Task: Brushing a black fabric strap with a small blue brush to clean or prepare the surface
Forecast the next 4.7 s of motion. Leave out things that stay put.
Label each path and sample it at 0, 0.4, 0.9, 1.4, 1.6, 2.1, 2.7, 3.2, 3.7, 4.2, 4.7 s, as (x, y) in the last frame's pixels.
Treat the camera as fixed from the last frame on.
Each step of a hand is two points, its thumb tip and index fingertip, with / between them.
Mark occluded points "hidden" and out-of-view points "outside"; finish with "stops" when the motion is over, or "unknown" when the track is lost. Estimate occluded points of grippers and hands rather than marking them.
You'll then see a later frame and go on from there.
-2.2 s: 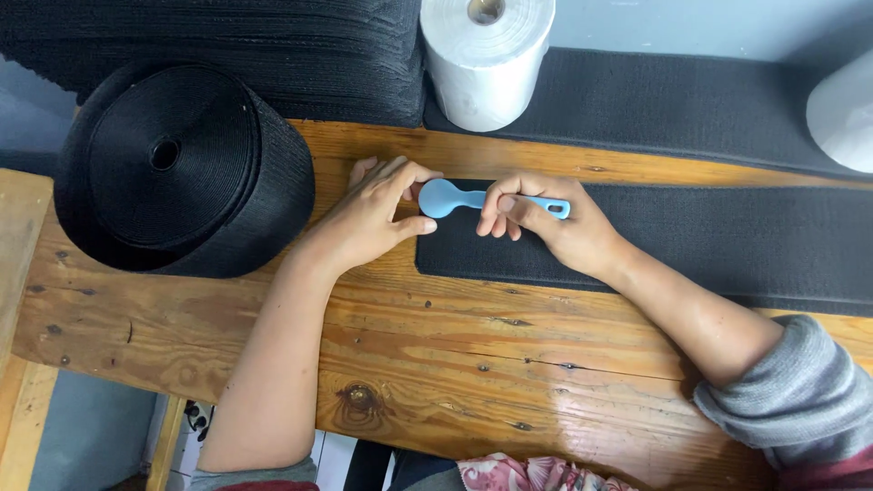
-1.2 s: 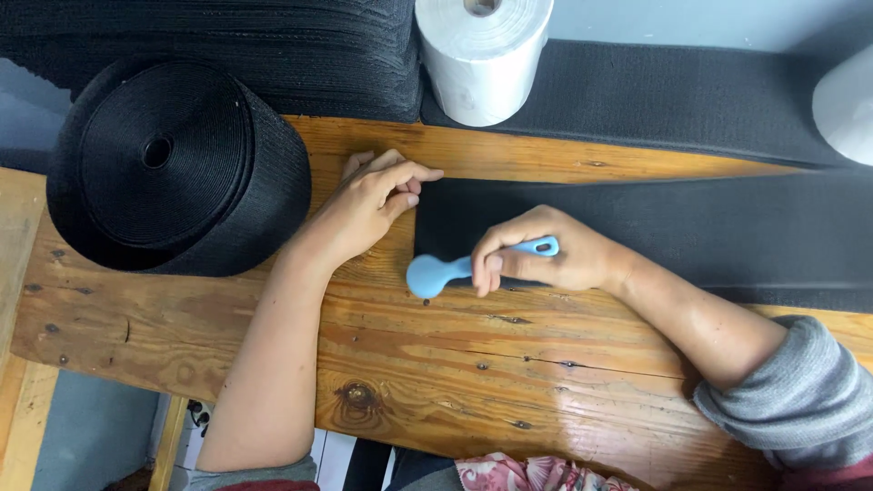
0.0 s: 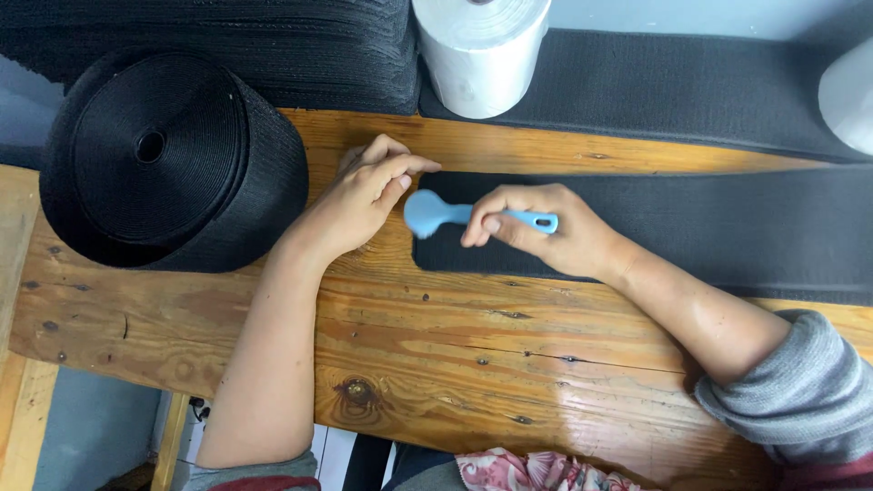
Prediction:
small blue brush: (465, 214) (469, 198) (483, 189) (509, 209) (517, 188) (541, 196) (500, 236) (502, 264) (542, 244) (550, 235) (545, 249)
left hand: (406, 178)/(431, 170) (431, 227)/(426, 172) stops
right hand: (482, 225)/(468, 234) (485, 209)/(468, 218) (508, 194)/(490, 209) (535, 211)/(515, 226) (541, 192)/(520, 213) (576, 196)/(553, 223) (533, 243)/(510, 253) (529, 263)/(510, 283) (567, 241)/(563, 263) (576, 230)/(572, 256) (579, 241)/(557, 264)

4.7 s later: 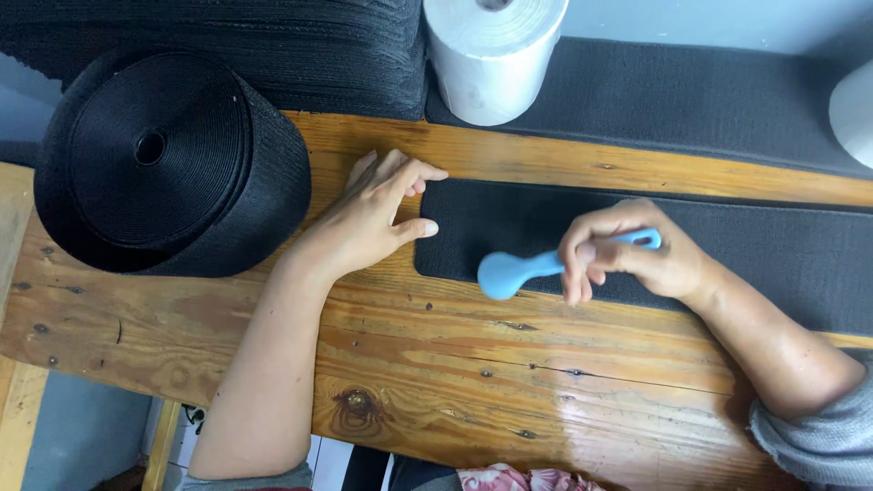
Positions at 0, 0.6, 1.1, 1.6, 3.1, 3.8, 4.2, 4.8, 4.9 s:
small blue brush: (551, 262) (531, 254) (553, 269) (509, 267) (607, 170) (601, 193) (600, 177) (625, 173) (613, 203)
left hand: (431, 231)/(434, 179) (431, 229)/(433, 178) (427, 229)/(440, 181) (429, 231)/(438, 181) (480, 288)/(507, 186) (483, 288)/(504, 182) (482, 286)/(501, 182) stops
right hand: (587, 254)/(563, 277) (560, 254)/(542, 273) (573, 260)/(580, 294) (534, 267)/(527, 292) (644, 166)/(617, 194) (645, 189)/(625, 213) (640, 173)/(608, 201) (664, 165)/(630, 196) (643, 198)/(625, 231)

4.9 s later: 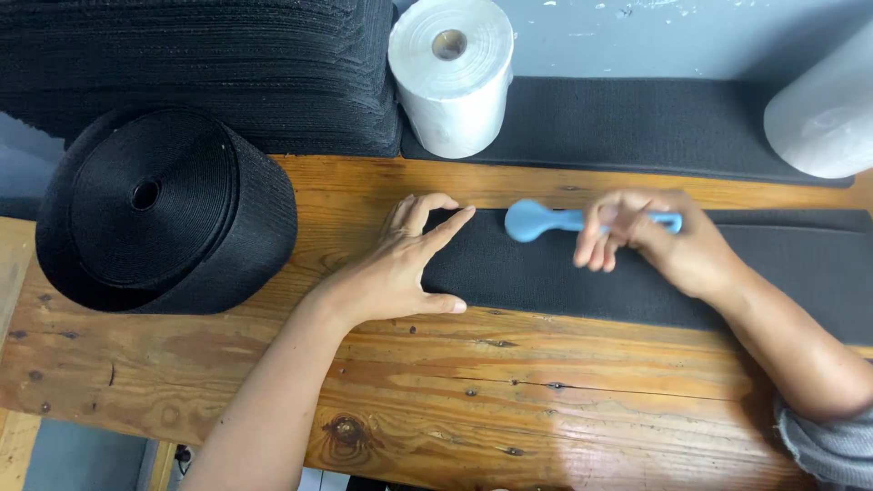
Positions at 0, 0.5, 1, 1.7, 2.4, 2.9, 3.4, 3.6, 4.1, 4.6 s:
small blue brush: (574, 220) (597, 231) (653, 191) (708, 174) (738, 203) (725, 226) (716, 238) (720, 233) (650, 239) (573, 214)
black fabric strap: (640, 265) (631, 282) (621, 284) (615, 282) (611, 275) (611, 273) (610, 267) (611, 263) (613, 270) (613, 270)
left hand: (458, 307)/(472, 211) (440, 316)/(462, 215) (481, 319)/(487, 218) (483, 318)/(486, 212) stops
right hand: (600, 214)/(589, 245) (637, 214)/(614, 246) (685, 216)/(655, 230) (705, 238)/(686, 222) (707, 333)/(718, 274) (710, 342)/(712, 283) (718, 345)/(709, 287) (715, 333)/(720, 282) (711, 272)/(673, 271) (612, 212)/(591, 226)

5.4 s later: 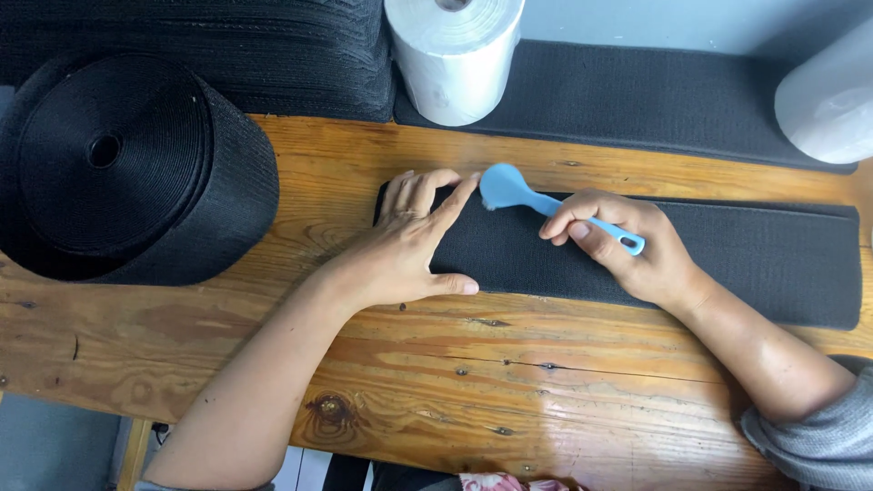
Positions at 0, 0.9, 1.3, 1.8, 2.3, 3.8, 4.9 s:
small blue brush: (548, 206) (563, 203) (541, 227) (550, 220) (575, 201) (554, 237) (589, 242)
right hand: (570, 232)/(546, 229) (589, 226)/(566, 234) (561, 252)/(542, 257) (572, 241)/(552, 247) (604, 224)/(580, 234) (583, 245)/(567, 268) (625, 238)/(614, 257)

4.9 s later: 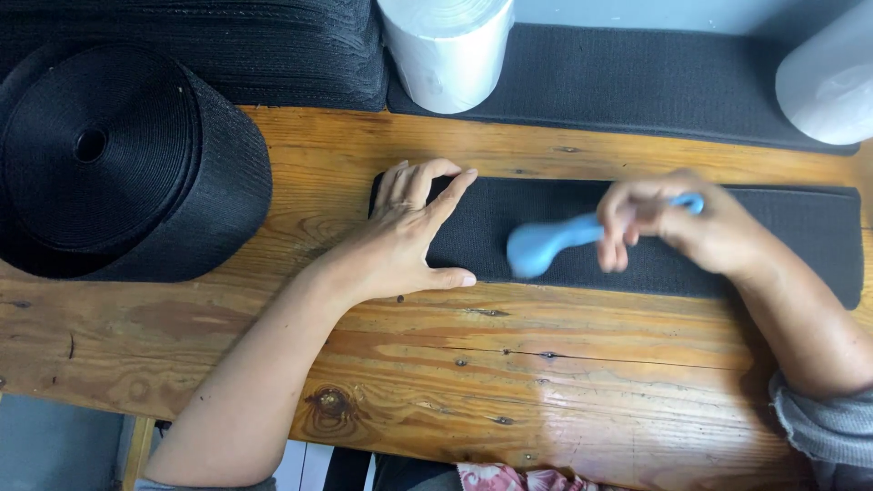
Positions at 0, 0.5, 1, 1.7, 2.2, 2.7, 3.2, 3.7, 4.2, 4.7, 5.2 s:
small blue brush: (588, 229) (589, 273) (560, 265) (584, 192) (698, 152) (694, 198) (688, 200) (742, 173) (742, 184) (572, 289) (577, 255)
black fabric strap: (610, 237) (611, 238) (612, 237) (613, 237) (619, 239) (604, 271) (608, 265) (583, 269) stops
left hand: (468, 281)/(474, 174) (468, 282)/(474, 174) (470, 282)/(474, 174) (467, 280)/(473, 177) (468, 280)/(474, 174) (434, 287)/(468, 190) (470, 296)/(490, 191) (472, 296)/(489, 202) (470, 290)/(489, 205) (460, 287)/(487, 208) (459, 289)/(487, 208)
right hand: (623, 223)/(613, 243) (620, 258)/(624, 283) (588, 261)/(588, 288) (603, 221)/(578, 236) (694, 198)/(682, 197) (694, 258)/(673, 244) (683, 251)/(661, 243) (735, 213)/(725, 200) (743, 222)/(720, 223) (609, 295)/(592, 324) (615, 276)/(602, 295)

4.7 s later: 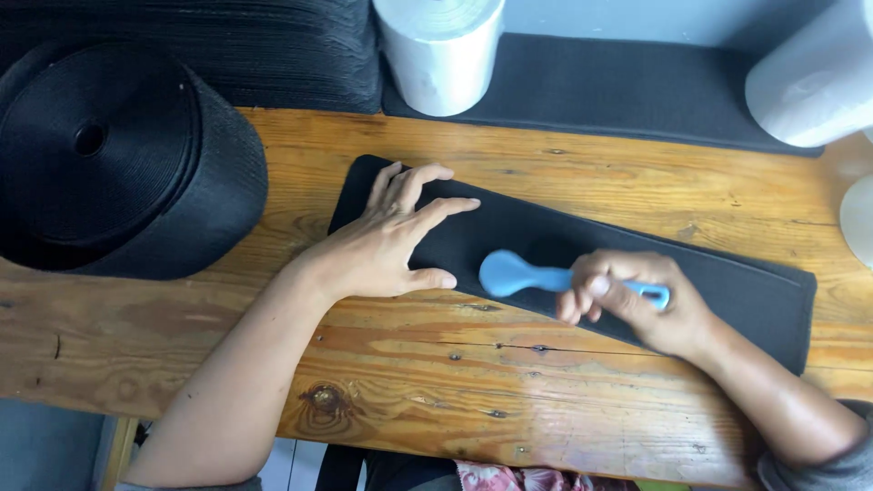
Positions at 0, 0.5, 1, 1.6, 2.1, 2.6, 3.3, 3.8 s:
small blue brush: (557, 280) (561, 248) (573, 236) (581, 263) (590, 259) (605, 225) (555, 249) (604, 287)
right hand: (591, 283)/(576, 313) (597, 266)/(585, 286) (602, 263)/(588, 275) (617, 279)/(609, 298) (626, 271)/(615, 292) (639, 235)/(621, 259) (583, 277)/(561, 285) (637, 288)/(623, 318)

